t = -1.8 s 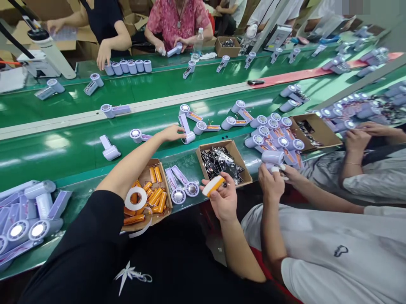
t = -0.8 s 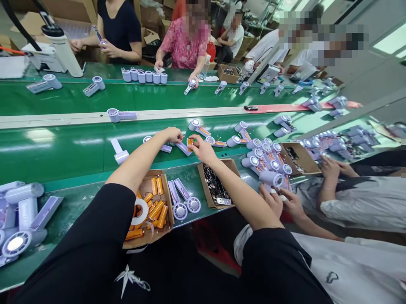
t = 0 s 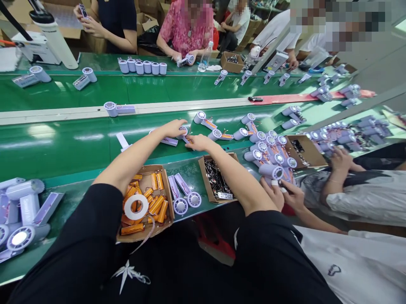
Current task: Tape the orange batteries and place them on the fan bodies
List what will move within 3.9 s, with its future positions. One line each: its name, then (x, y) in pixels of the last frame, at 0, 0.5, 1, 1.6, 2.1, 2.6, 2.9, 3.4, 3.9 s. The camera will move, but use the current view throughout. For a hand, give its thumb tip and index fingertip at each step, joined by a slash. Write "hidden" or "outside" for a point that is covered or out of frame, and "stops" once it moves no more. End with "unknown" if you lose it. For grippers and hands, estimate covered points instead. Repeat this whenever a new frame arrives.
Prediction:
white tape roll: (136, 207) (136, 208) (127, 214) (104, 224) (105, 232) (115, 231) (133, 210) (133, 200) (133, 200)
orange battery: (189, 140) (230, 156) stops
orange battery: hidden hidden hidden hidden (103, 260) (111, 287) (273, 273) (281, 266) (221, 249)
lavender fan body: (185, 135) (224, 152) stops
lavender fan body: (164, 139) (167, 144) (181, 172) (181, 172) (181, 172) (181, 172) (181, 172) (183, 168) (130, 145)
left hand: (183, 132)/(185, 124) (138, 212)/(141, 203) (123, 223)/(130, 220) (99, 236)/(111, 228) (92, 245)/(112, 237) (115, 243)/(125, 233) (136, 227)/(138, 218) (181, 168)/(179, 168) (124, 148)/(129, 148)
right hand: (187, 145)/(187, 139) (172, 147)/(172, 143) (149, 221)/(150, 211) (132, 178)/(130, 173) (123, 214)/(125, 201) (128, 236)/(142, 209) (232, 184)/(228, 176) (249, 231)/(246, 219) (203, 195)/(213, 180)

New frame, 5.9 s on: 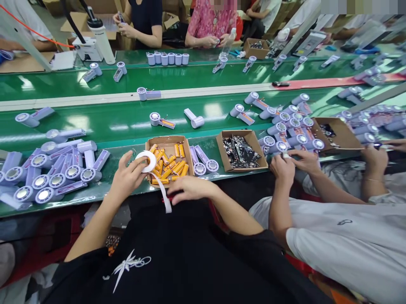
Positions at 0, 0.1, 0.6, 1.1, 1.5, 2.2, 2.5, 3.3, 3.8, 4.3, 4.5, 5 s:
white tape roll: (146, 161) (144, 164) (149, 170) (168, 176) (164, 173) (159, 173) (161, 170) (167, 155) stops
orange battery: hidden hidden (173, 152) (176, 173) (176, 170) (177, 173) (183, 169) (220, 133) (213, 164) (169, 130) (148, 112) (149, 116)
lavender fan body: (65, 134) (65, 134) (65, 134) (65, 134) (65, 134) (65, 134) (65, 134) (65, 134) (98, 125) (141, 119) (143, 121) (146, 122)
left hand: (144, 171)/(148, 167) (143, 173)/(146, 169) (146, 178)/(150, 175) (177, 179)/(175, 166) (174, 180)/(166, 175) (171, 182)/(167, 170) (160, 177)/(167, 175) (167, 169)/(170, 162) (111, 133)/(104, 122) (144, 129)/(144, 128) (148, 131)/(148, 132) (154, 122)/(154, 125)

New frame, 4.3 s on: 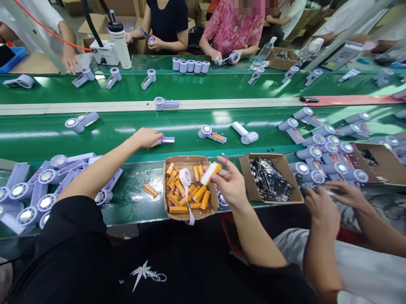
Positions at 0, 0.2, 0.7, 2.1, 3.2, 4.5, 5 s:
white tape roll: (185, 177) (185, 177) (185, 177) (177, 175) (174, 177) (167, 207) (174, 210)
orange battery: (211, 173) (196, 155) (176, 137) (231, 142) stops
orange battery: hidden hidden hidden hidden hidden (241, 168) (209, 205)
lavender fan body: (161, 139) (164, 142) (166, 140) (224, 139) stops
left hand: (158, 143)/(158, 140) (163, 145)/(162, 146) (169, 135)/(168, 138) (173, 186)/(176, 184) (167, 186)/(176, 182) (171, 228)/(169, 220) (168, 219)/(181, 221)
right hand: (211, 177)/(214, 162) (192, 157)/(194, 143) (176, 141)/(172, 134) (188, 205)/(193, 196) (179, 228)/(180, 226) (237, 164)/(229, 149) (207, 213)/(199, 185)

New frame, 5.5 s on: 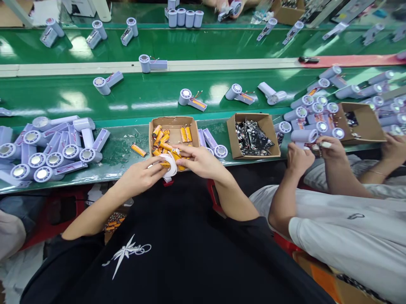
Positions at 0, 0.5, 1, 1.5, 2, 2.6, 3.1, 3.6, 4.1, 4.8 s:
white tape roll: (167, 165) (164, 145) (161, 135) stops
orange battery: (177, 157) (210, 122) (184, 152) (179, 156) (184, 162) (197, 156) (188, 148) (184, 150) (186, 153) (214, 146)
lavender fan body: (107, 83) (107, 83) (107, 83) (107, 83) (107, 83) (107, 83) (107, 83) (107, 83) (107, 83) (149, 72)
left hand: (157, 171)/(171, 172) (165, 160)/(171, 155) (176, 155)/(181, 154) (159, 141)/(158, 143) (150, 154)/(148, 158) (153, 163)/(150, 166) (155, 162)/(153, 165) (155, 165)/(159, 164) (137, 160)/(136, 160) (150, 81)/(146, 78)
right hand: (175, 161)/(167, 148) (205, 123)/(212, 110) (178, 159)/(177, 142) (178, 166)/(173, 152) (185, 162)/(183, 148) (194, 160)/(183, 151) (180, 153)/(177, 145) (176, 155)/(173, 147) (182, 159)/(186, 141) (209, 149)/(221, 143)

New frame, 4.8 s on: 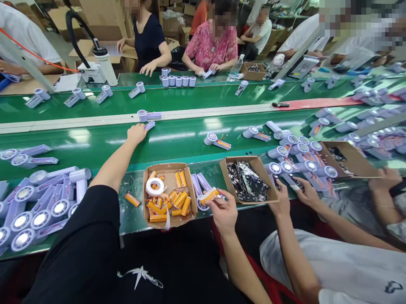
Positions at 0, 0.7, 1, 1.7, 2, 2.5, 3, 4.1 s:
orange battery: (209, 196) (169, 134) (166, 140) (164, 144) (165, 143) (174, 143) (174, 142) (202, 143)
lavender fan body: (145, 128) (156, 143) (157, 142) (161, 142) (163, 141) (169, 142) (171, 140) (196, 141)
left hand: (147, 130)/(144, 127) (161, 140)/(160, 143) (162, 138)/(162, 140) (165, 135)/(166, 137) (166, 134)/(167, 137) (170, 133)/(170, 136) (172, 133)/(171, 135) (161, 194)/(167, 185)
right hand: (204, 201)/(216, 193) (166, 140)/(167, 129) (166, 145)/(164, 137) (165, 147)/(164, 143) (165, 145)/(166, 145) (175, 144)/(176, 145) (180, 140)/(177, 140) (174, 192)/(182, 195)

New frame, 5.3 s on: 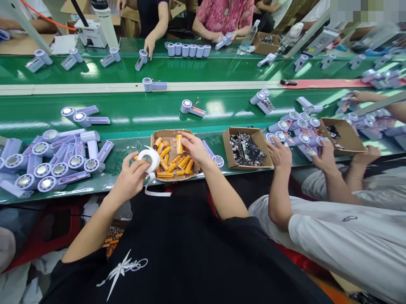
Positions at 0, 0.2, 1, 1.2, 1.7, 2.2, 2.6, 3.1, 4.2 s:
white tape roll: (148, 160) (155, 164) (170, 169) (183, 178) (174, 157) stops
orange battery: (180, 144) (180, 153) (185, 152) (217, 129) (211, 162) (202, 139) (171, 111) (165, 118) hidden
lavender fan body: (90, 120) (90, 120) (90, 120) (90, 120) (109, 119) (144, 109) (153, 114) (156, 115) (168, 111)
left hand: (142, 171)/(153, 165) (144, 175)/(160, 169) (176, 179)/(177, 174) (181, 182)/(188, 178) (119, 123)/(118, 119) (139, 115)/(138, 118) (153, 116)/(153, 118) (158, 113)/(158, 115) (166, 111)/(164, 112)
right hand: (174, 141)/(172, 134) (176, 157)/(171, 143) (182, 152)/(190, 138) (211, 131)/(219, 121) (209, 165)/(214, 148) (202, 141)/(205, 129) (167, 114)/(166, 103) (163, 122)/(160, 115) (248, 79)/(251, 84)

